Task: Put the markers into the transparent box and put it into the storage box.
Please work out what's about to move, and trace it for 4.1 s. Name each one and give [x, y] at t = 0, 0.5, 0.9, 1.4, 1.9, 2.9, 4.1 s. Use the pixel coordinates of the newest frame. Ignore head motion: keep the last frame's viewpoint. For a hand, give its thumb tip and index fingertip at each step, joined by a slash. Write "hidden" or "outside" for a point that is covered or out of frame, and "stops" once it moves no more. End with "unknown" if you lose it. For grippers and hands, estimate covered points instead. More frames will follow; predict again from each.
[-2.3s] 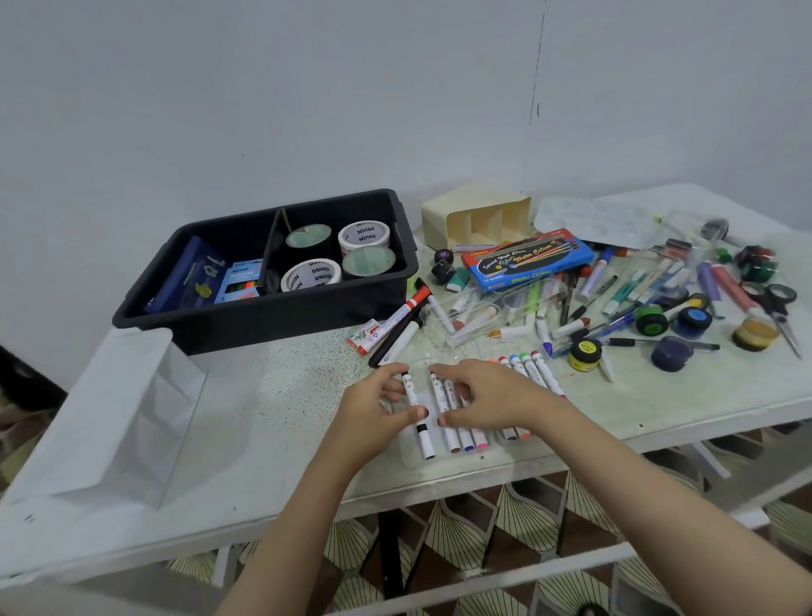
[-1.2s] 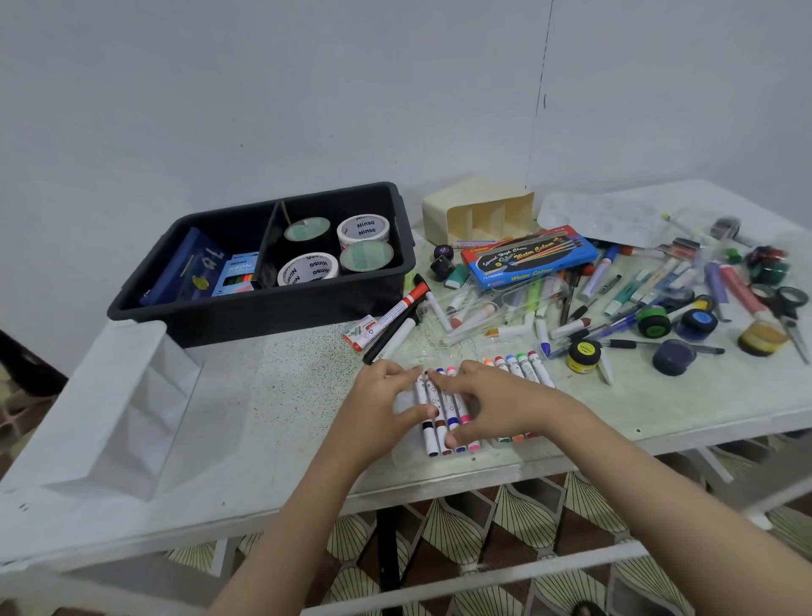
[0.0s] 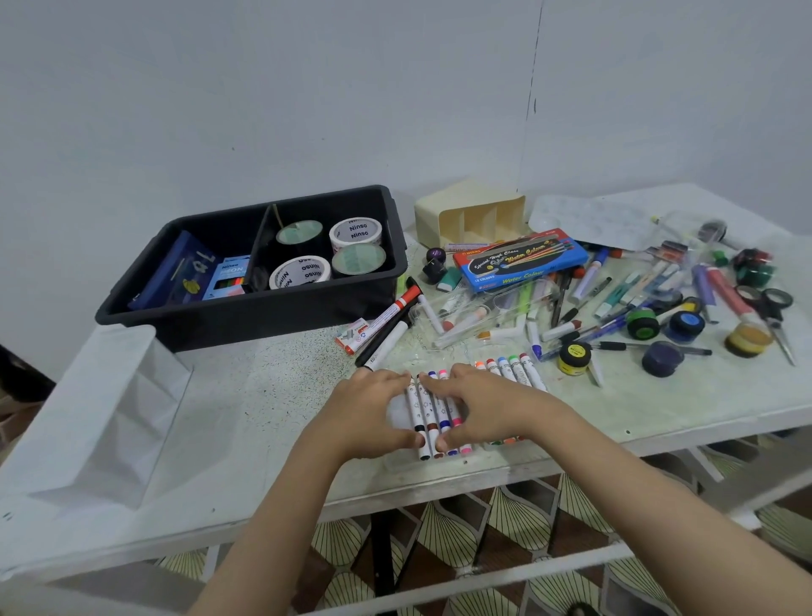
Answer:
clear ribbed plastic tray: hidden hidden hidden hidden [722, 225] [684, 162] [676, 193]
left hand: [427, 430]/[417, 362] [424, 431]/[413, 363] [452, 443]/[429, 363] [507, 357]/[505, 339] [642, 297]/[633, 272] [653, 219]/[637, 177] [619, 224]/[625, 207]
right hand: [429, 441]/[413, 369] [430, 436]/[415, 369] [455, 425]/[444, 383] [597, 367]/[575, 346] [736, 278]/[716, 263] [754, 164]/[739, 155] [694, 206]/[696, 208]

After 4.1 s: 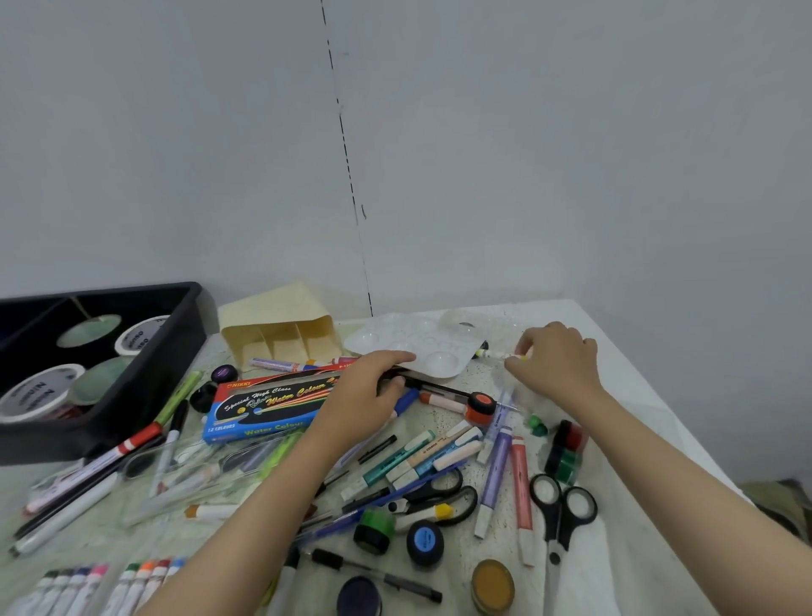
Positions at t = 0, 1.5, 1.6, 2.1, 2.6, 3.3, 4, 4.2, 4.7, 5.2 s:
white marker with yellow ends: [502, 356] [289, 426] [284, 424] [268, 422] [236, 440] [232, 454] [246, 465] [245, 466] [204, 479] [46, 565]
white marker with purple band: hidden hidden hidden hidden hidden [331, 387] [331, 387] [331, 387] [313, 398] [114, 580]
blue and red watercolor box: [282, 401] [282, 401] [282, 401] [282, 401] [288, 395] [432, 356] [439, 353] stops
left hand: [400, 374]/[416, 351] [294, 435]/[292, 401] [292, 433]/[290, 398] [271, 428]/[274, 396] [239, 447]/[237, 412] [235, 459]/[235, 428] [249, 475]/[249, 441] [247, 476]/[250, 442] [207, 497]/[181, 432] [31, 589]/[37, 497]
right hand: [514, 353]/[519, 355] [443, 342]/[444, 341] [449, 332]/[450, 332] [446, 367]/[444, 358] [320, 414]/[311, 368] [442, 381]/[457, 358] [360, 378]/[348, 367] [357, 373]/[355, 368] [322, 365]/[321, 348] [128, 507]/[134, 499]

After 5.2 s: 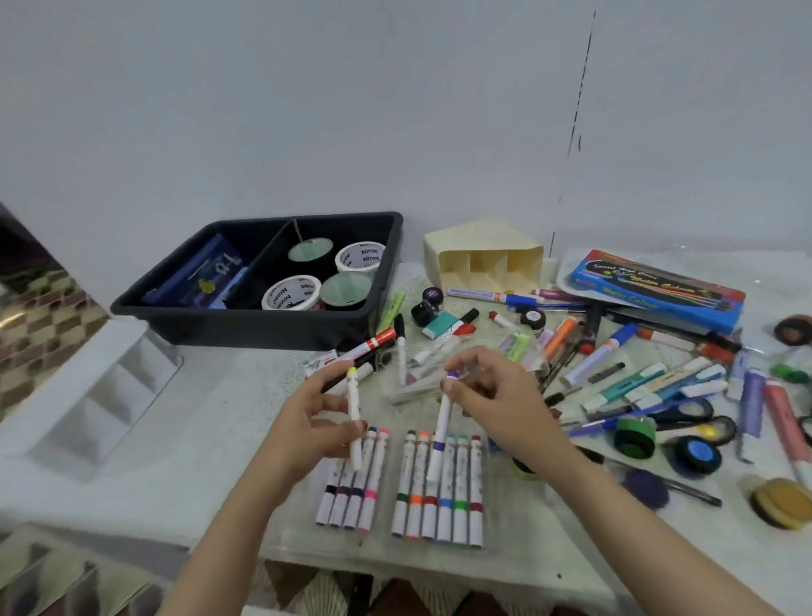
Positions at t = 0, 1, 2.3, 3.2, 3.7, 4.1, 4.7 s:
white marker with yellow ends: [354, 417] [300, 465] [305, 467] [307, 474] [317, 472] stops
white marker with purple band: [441, 429] [323, 472] [329, 477] stops
left hand: [364, 428]/[358, 362] [304, 475]/[306, 413] [308, 474]/[315, 411] [297, 506]/[325, 417] [312, 491]/[332, 417] [308, 496]/[330, 420] [308, 508]/[328, 424]
right hand: [442, 377]/[445, 372] [313, 428]/[323, 416] [299, 480]/[322, 412] [302, 484]/[320, 412] [301, 483]/[321, 413] [293, 496]/[335, 418] [303, 516]/[338, 424]

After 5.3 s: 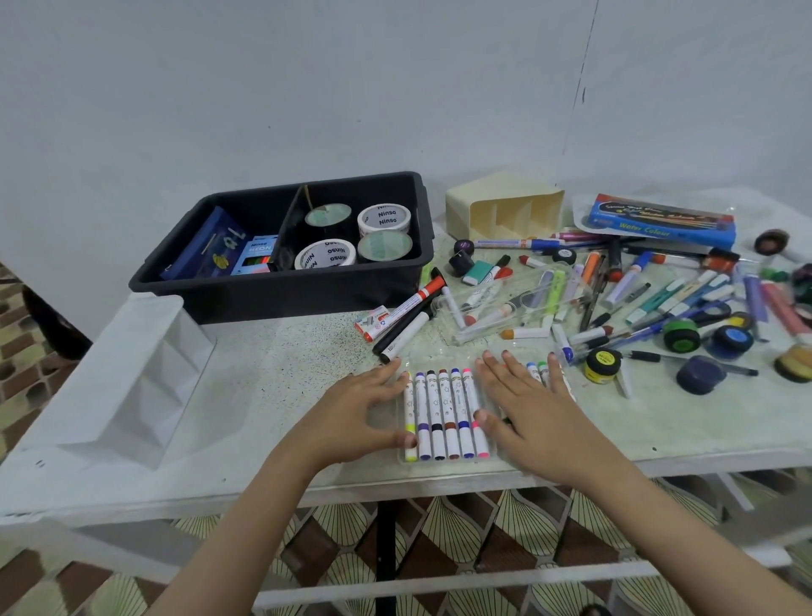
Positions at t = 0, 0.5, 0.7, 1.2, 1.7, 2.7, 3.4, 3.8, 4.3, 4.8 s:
transparent hinged marker case: [491, 408] [490, 408] [488, 405] [439, 412] [447, 415] [456, 398] [456, 397] [456, 397] [458, 399] [460, 416]
left hand: [425, 448]/[412, 367] [423, 444]/[411, 369] [423, 447]/[407, 372] [370, 387]/[385, 357] [364, 409]/[404, 394] [432, 458]/[423, 413] [434, 450]/[422, 412] [431, 440]/[422, 412] [431, 438]/[428, 415] [449, 477]/[438, 426]
right hand: [479, 410]/[473, 349] [543, 399]/[573, 359] [566, 377]/[575, 338] [417, 459]/[400, 412] [440, 479]/[423, 438] [481, 425]/[472, 402] [489, 433]/[480, 396] [488, 428]/[481, 399] [489, 430]/[480, 401] [495, 450]/[482, 419]

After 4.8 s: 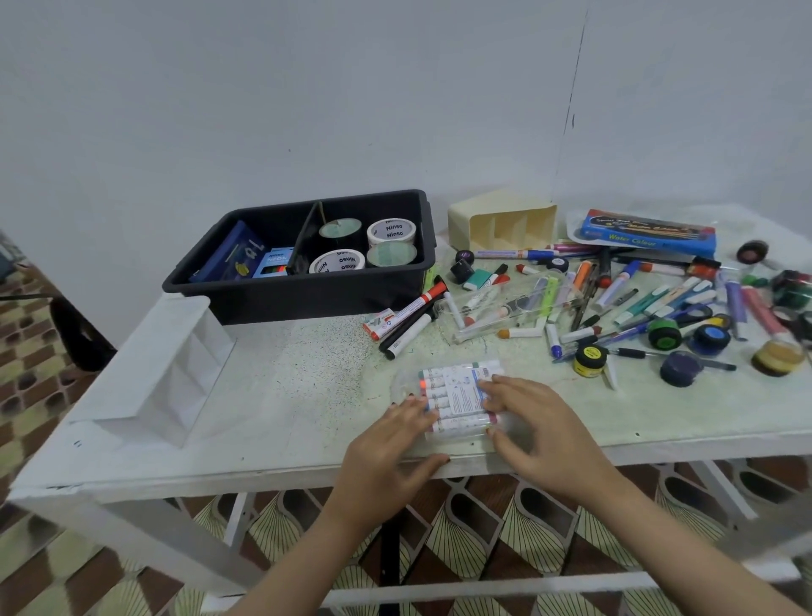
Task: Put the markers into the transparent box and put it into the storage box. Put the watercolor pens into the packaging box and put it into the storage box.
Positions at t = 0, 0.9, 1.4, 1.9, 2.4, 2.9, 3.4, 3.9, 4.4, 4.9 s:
transparent hinged marker case: [457, 399] [429, 369] [293, 251] [268, 232] [268, 256] [274, 265] [259, 255] [277, 251] stops
blue and red watercolor box: [647, 232] [647, 232] [647, 232] [647, 232] [647, 232] [647, 232] [647, 232] [647, 232] [647, 232] [634, 242]
left hand: [446, 453]/[437, 409] [392, 367]/[394, 328] [218, 233]/[226, 219] [190, 256]/[198, 237] [188, 254]/[198, 235] [187, 254]/[198, 237] [190, 254]/[199, 237] [277, 235]/[285, 214] [435, 245]/[439, 237] [433, 258]/[435, 247]
right hand: [489, 429]/[477, 403] [449, 367]/[419, 340] [311, 227]/[301, 211] [266, 222]/[277, 212] [263, 250]/[281, 232] [264, 274]/[283, 263] [244, 256]/[257, 244] [395, 248]/[388, 225] [599, 257]/[593, 236] [642, 252]/[648, 232]

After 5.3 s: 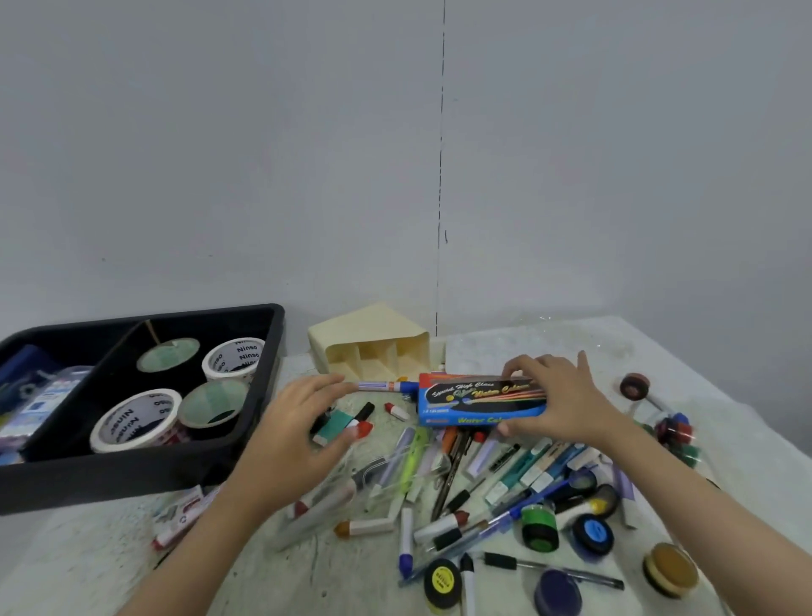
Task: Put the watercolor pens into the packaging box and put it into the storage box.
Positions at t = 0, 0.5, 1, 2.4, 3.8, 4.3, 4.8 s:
blue and red watercolor box: [490, 399] [432, 449] [431, 428] [424, 430] stops
clear ribbed plastic tray: [584, 338] [584, 338] [584, 338] [478, 362] [251, 595] [268, 547] outside
left hand: [358, 427]/[363, 384] [401, 490]/[405, 413] [418, 460]/[416, 403] [398, 369]/[386, 317] [201, 604]/[170, 538] [196, 614]/[167, 532] outside/[207, 612]
right hand: [499, 425]/[502, 380] [463, 463]/[449, 405] [574, 370]/[576, 347] [539, 367]/[521, 357] outside/[253, 567] [326, 536]/[352, 441] outside

